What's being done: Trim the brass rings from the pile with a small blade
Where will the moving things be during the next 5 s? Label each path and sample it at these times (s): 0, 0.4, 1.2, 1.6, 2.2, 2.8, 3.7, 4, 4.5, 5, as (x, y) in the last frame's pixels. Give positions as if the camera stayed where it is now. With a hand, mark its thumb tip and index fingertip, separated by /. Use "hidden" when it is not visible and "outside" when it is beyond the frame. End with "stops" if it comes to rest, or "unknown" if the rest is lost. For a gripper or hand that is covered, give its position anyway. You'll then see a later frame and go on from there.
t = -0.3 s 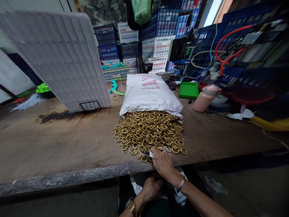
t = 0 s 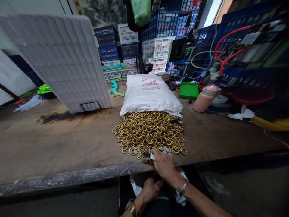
small blade with white-wrapped handle: (151, 156) (152, 157) (153, 155) (160, 154) (159, 156) (159, 152) (156, 153) (157, 151) (155, 153) (155, 153)
brass ring: hidden hidden hidden (154, 159) (152, 159) (150, 155) (148, 155) (149, 156) (147, 157) (147, 157)
left hand: (163, 181)/(164, 175) (168, 184)/(171, 188) (162, 184)/(163, 182) (156, 166)/(155, 167) (151, 159)/(155, 159) (148, 155)/(149, 155) (148, 154)/(150, 158) (148, 154)/(150, 159) (146, 153)/(147, 162) (146, 152)/(146, 160)
right hand: (157, 158)/(152, 155) (158, 159)/(153, 155) (159, 157)/(155, 156) (155, 152)/(157, 157) (152, 159)/(156, 162) (152, 152)/(153, 159) (150, 153)/(152, 160) (150, 152)/(152, 158) (148, 153)/(152, 161) (147, 154)/(150, 160)

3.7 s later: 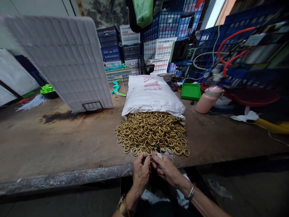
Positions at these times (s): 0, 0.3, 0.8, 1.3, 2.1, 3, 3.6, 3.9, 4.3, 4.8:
small blade with white-wrapped handle: (159, 154) (159, 152) (157, 154) (158, 154) (159, 155) (158, 154) (159, 150) (153, 159) (153, 159) (155, 151)
brass ring: (151, 156) (151, 157) (150, 158) (149, 158) (151, 159) (150, 156) (150, 156) (146, 157) (146, 156) (141, 162)
left hand: (151, 155)/(153, 160) (150, 155)/(152, 160) (148, 154)/(149, 163) (148, 153)/(148, 161) (150, 154)/(149, 156) (151, 156)/(151, 159) (149, 155)/(150, 160) (146, 154)/(147, 156) (147, 154)/(147, 158) (138, 161)/(138, 166)
right hand: (152, 154)/(155, 161) (152, 153)/(154, 159) (150, 154)/(154, 162) (150, 155)/(153, 161) (152, 154)/(153, 158) (151, 153)/(153, 161) (152, 151)/(154, 161) (156, 162)/(151, 162) (159, 162)/(152, 159) (157, 155)/(153, 154)

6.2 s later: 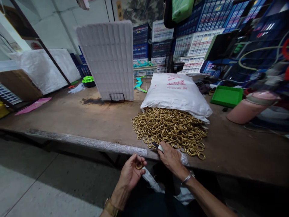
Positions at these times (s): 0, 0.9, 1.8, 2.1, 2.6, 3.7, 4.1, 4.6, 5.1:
small blade with white-wrapped handle: (159, 147) (173, 151) (178, 158) (170, 161) (184, 151) (181, 149) (177, 152) (177, 152) (176, 154)
brass ring: hidden (165, 156) (169, 159) (167, 157) (171, 159) hidden hidden hidden hidden
left hand: (137, 154)/(139, 159) (164, 157)/(170, 157) (169, 157)/(168, 164) (170, 155)/(167, 162) (171, 157)/(173, 166) (171, 150)/(167, 156) (167, 149)/(165, 154) (167, 156)/(170, 159) (169, 155)/(168, 163)
right hand: (160, 149)/(160, 148) (167, 154)/(165, 155) (171, 155)/(171, 162) (176, 167)/(169, 165) (186, 155)/(181, 153) (172, 150)/(174, 155) (171, 150)/(169, 154) (170, 152)/(170, 159) (169, 152)/(170, 159)

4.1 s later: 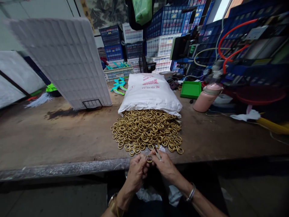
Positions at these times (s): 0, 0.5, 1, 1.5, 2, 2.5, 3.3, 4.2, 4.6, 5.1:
small blade with white-wrapped handle: (157, 154) (157, 155) (157, 157) (153, 162) (160, 149) (155, 145) (163, 146) (157, 151) (155, 154) (155, 154)
brass ring: (149, 159) (148, 160) (149, 161) (147, 161) (149, 166) (142, 180) hidden hidden hidden hidden
brass ring: hidden hidden hidden hidden hidden hidden (153, 150) (149, 156) (149, 158) (146, 158)
left hand: (146, 155)/(147, 160) (148, 162)/(151, 164) (149, 161)/(150, 170) (149, 159)/(148, 166) (148, 164)/(150, 174) (146, 164)/(149, 165) (148, 152)/(148, 152) (150, 156)/(150, 161) (148, 155)/(147, 163) (144, 155)/(143, 156)
right hand: (151, 154)/(151, 158) (150, 157)/(152, 164) (150, 157)/(152, 163) (157, 168)/(151, 168) (165, 152)/(160, 149) (158, 145)/(156, 144) (154, 148)/(156, 153) (151, 151)/(153, 157) (150, 152)/(151, 158) (147, 154)/(147, 157)

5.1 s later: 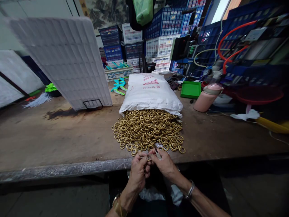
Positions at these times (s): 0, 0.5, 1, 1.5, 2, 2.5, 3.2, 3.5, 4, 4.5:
small blade with white-wrapped handle: (158, 154) (159, 151) (159, 152) (154, 161) (155, 161) (154, 162) (164, 154) (161, 151) (160, 150) (162, 149)
brass ring: (149, 158) (150, 157) (151, 159) (148, 159) (148, 159) (147, 160) (154, 171) (145, 179) (143, 174) hidden
left hand: (147, 155)/(145, 156) (151, 158)/(151, 161) (151, 160)/(149, 164) (150, 159)/(147, 164) (150, 161)/(149, 165) (150, 162)/(148, 166) (153, 173)/(154, 180) (147, 165)/(149, 165) (144, 162)/(145, 167) (145, 158)/(146, 163)
right hand: (149, 154)/(149, 157) (151, 152)/(151, 157) (152, 152)/(152, 159) (161, 168)/(152, 163) (161, 168)/(153, 165) (161, 168)/(153, 163) (168, 158)/(163, 155) (164, 154)/(160, 148) (164, 151)/(161, 148) (161, 150)/(161, 153)

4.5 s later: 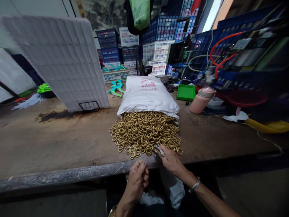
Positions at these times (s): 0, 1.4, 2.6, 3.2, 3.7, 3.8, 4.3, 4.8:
small blade with white-wrapped handle: (161, 151) (154, 150) (151, 150) (154, 152) (152, 152) (152, 153) (151, 153) (146, 155)
brass ring: (156, 151) (147, 154) (144, 154) (145, 156) (143, 158) (143, 158) stops
left hand: (145, 161)/(145, 166) (146, 153)/(148, 160) (141, 153)/(143, 158) (143, 155)/(140, 155) (143, 154)/(142, 157) (142, 154)/(141, 157) (141, 154)/(141, 157) (143, 156)/(142, 160)
right hand: (160, 152)/(159, 155) (149, 149)/(150, 156) (145, 151)/(145, 162) (147, 151)/(147, 154) (146, 151)/(146, 153) (146, 151)/(146, 155) (145, 151)/(146, 157) (149, 157)/(147, 159)

